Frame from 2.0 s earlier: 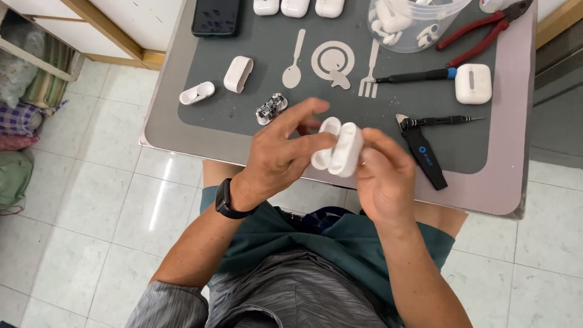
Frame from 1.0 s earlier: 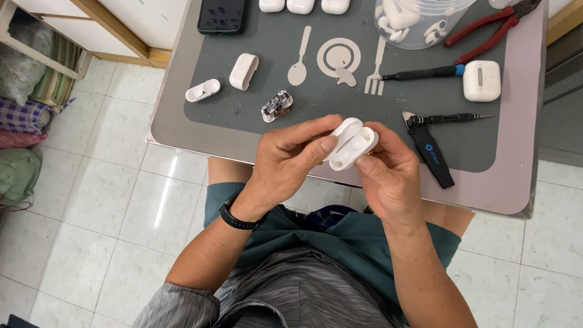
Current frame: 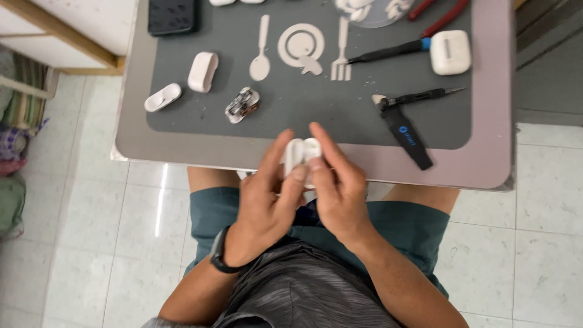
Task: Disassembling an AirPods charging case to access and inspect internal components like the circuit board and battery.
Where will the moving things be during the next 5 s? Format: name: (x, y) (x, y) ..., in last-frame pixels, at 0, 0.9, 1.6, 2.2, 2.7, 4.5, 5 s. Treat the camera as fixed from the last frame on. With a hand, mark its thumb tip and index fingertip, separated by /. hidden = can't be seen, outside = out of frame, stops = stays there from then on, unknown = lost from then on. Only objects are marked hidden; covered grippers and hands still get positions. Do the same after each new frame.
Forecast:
white AirPods charging case: (302, 159) (313, 160) (318, 143) (319, 150) (324, 165) hidden hidden
white AirPods charging case: (450, 52) (450, 52) (450, 52) (450, 52) (450, 52) (484, 33) outside
left hand: (297, 171)/(284, 133) (303, 170)/(297, 135) (306, 147)/(307, 109) (314, 157)/(308, 116) (301, 148)/(319, 125) unknown
right hand: (318, 158)/(317, 123) (327, 160)/(324, 129) (332, 163)/(334, 109) (337, 150)/(329, 116) (343, 170)/(337, 134) (477, 48)/(480, 30) outside

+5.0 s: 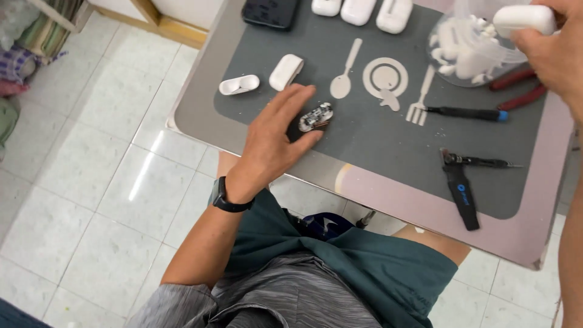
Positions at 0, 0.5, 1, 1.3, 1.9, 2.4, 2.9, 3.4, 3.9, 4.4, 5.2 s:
case inner assembly with circuit board and coil: (316, 118) (317, 120) (355, 145) (353, 150) (353, 153) (349, 155) stops
hollow white case shell: (286, 72) (286, 72) (286, 72) (286, 72) (286, 72) (286, 72) (286, 72) (286, 72) (286, 72) (286, 72) (309, 112)
left hand: (318, 134)/(313, 91) (313, 132)/(315, 95) (345, 157)/(349, 125) (345, 165)/(345, 126) (346, 165)/(347, 131) (344, 167)/(344, 131) (343, 161)/(352, 133) (342, 164)/(353, 134) (322, 149)/(322, 123) (270, 96)/(269, 46) (293, 131)/(297, 104)
right hand: (517, 32)/(530, 11) (384, 144)/(391, 118) (364, 152)/(365, 131) (360, 155)/(364, 138) (354, 166)/(364, 142) (352, 167)/(360, 147) (360, 161)/(367, 142) (354, 160)/(359, 142) (356, 162)/(355, 145) (350, 166)/(358, 144) (352, 170)/(366, 126)

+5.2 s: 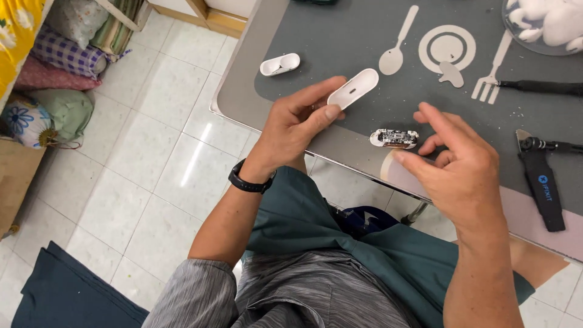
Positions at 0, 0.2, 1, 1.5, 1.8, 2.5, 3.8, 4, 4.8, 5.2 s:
case inner assembly with circuit board and coil: (394, 138) (394, 138) (397, 139) (431, 125) (443, 118) (441, 122) (433, 134) (438, 134) (466, 119) (468, 123)
white case lid: (280, 64) (280, 64) (287, 73) (358, 89) (382, 99) (407, 96) (420, 88) (422, 87) (441, 111) (445, 117)
left hand: (335, 111)/(341, 81) (343, 111)/(345, 88) (287, 90)/(287, 63) (359, 110)/(363, 78) (386, 115)/(386, 77) (420, 110)/(409, 74) (429, 109)/(425, 64) (426, 107)/(423, 63) (439, 124)/(437, 86) (442, 129)/(447, 86)
right hand: (401, 155)/(421, 104) (403, 151)/(416, 110) (400, 150)/(411, 128) (439, 131)/(441, 120) (454, 126)/(455, 112) (446, 130)/(440, 118) (444, 139)/(435, 113) (452, 138)/(454, 107) (474, 131)/(476, 99) (469, 132)/(468, 111)

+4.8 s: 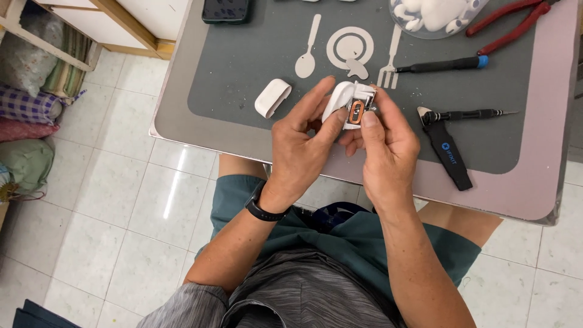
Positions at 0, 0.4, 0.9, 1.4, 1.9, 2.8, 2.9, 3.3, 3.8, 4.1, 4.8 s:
case inner assembly with circuit board and coil: (361, 106) (364, 108) (361, 110) (360, 112) (359, 113) (356, 115) (356, 115) (356, 115) (359, 116) (388, 112) (372, 117)
white case lid: (338, 102) (340, 106) (338, 110) (346, 108) (340, 117) (341, 117) (341, 117) (338, 116) (333, 127) (320, 132) (349, 108)
left hand: (339, 114)/(331, 81) (342, 117)/(335, 80) (340, 121)/(333, 82) (338, 122)/(340, 93) (343, 130)/(333, 95) (347, 131)/(343, 94) (347, 131)/(342, 94) (343, 130)/(337, 94) (334, 143)/(336, 104) (309, 133)/(329, 138) (341, 128)/(343, 85)
right hand: (368, 114)/(369, 87) (365, 116)/(365, 98) (367, 117)/(365, 94) (365, 117)/(363, 95) (369, 117)/(367, 94) (368, 118)/(367, 95) (368, 119)/(367, 95) (366, 122)/(367, 98) (369, 121)/(370, 98) (398, 117)/(395, 95) (381, 122)/(378, 99)

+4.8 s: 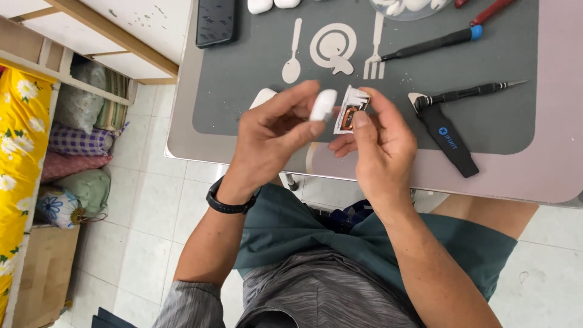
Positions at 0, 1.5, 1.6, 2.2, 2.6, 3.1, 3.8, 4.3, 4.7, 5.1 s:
case inner assembly with circuit board and coil: (352, 111) (342, 115) stops
left hand: (319, 128)/(313, 85) (329, 121)/(328, 88) (328, 122)/(326, 87) (329, 122)/(332, 93) (329, 117)/(326, 85) (324, 122)/(320, 87) (325, 125)/(318, 92) (319, 125)/(320, 94) (321, 127)/(320, 95) (322, 130)/(318, 97)
right hand: (359, 115)/(358, 92) (349, 119)/(347, 96) (349, 119)/(345, 97) (348, 121)/(343, 101) (352, 120)/(344, 101) (351, 121)/(348, 100) (348, 123)/(348, 102) (346, 121)/(339, 101) (346, 120)/(336, 101) (335, 129)/(344, 96)

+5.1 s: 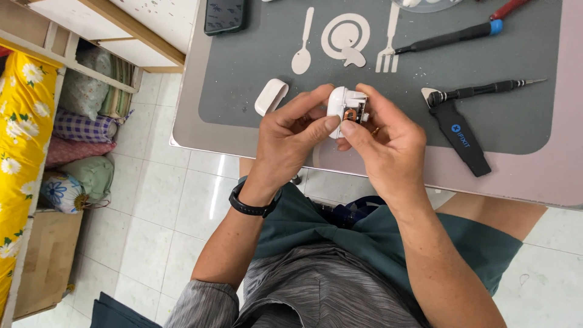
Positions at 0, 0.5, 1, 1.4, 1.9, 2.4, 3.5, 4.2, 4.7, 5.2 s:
case inner assembly with circuit board and coil: (353, 111) (355, 112) (352, 116) (351, 116) (350, 117) (350, 118) (266, 149) (228, 134) (226, 120) (225, 119)
white case lid: (335, 110) (338, 112) (335, 115) (333, 110) (327, 111) (334, 113) (254, 150) (218, 139) (216, 127) (214, 128)
hollow white case shell: (271, 97) (271, 97) (271, 97) (271, 97) (271, 97) (271, 97) (271, 97) (257, 102) (249, 106) (249, 106)
left hand: (333, 123)/(331, 89) (335, 125)/(329, 86) (332, 128)/(334, 100) (328, 132)/(329, 101) (329, 128)/(320, 97) (345, 141)/(326, 95) (255, 151)/(255, 127) (210, 135)/(218, 116) (220, 132)/(224, 108) (230, 134)/(217, 117)
right hand: (347, 123)/(357, 89) (352, 120)/(359, 92) (349, 123)/(356, 100) (340, 128)/(355, 104) (343, 127)/(352, 107) (346, 123)/(354, 106) (289, 130)/(288, 98) (253, 105)/(263, 90) (284, 126)/(266, 82) (234, 126)/(237, 125)

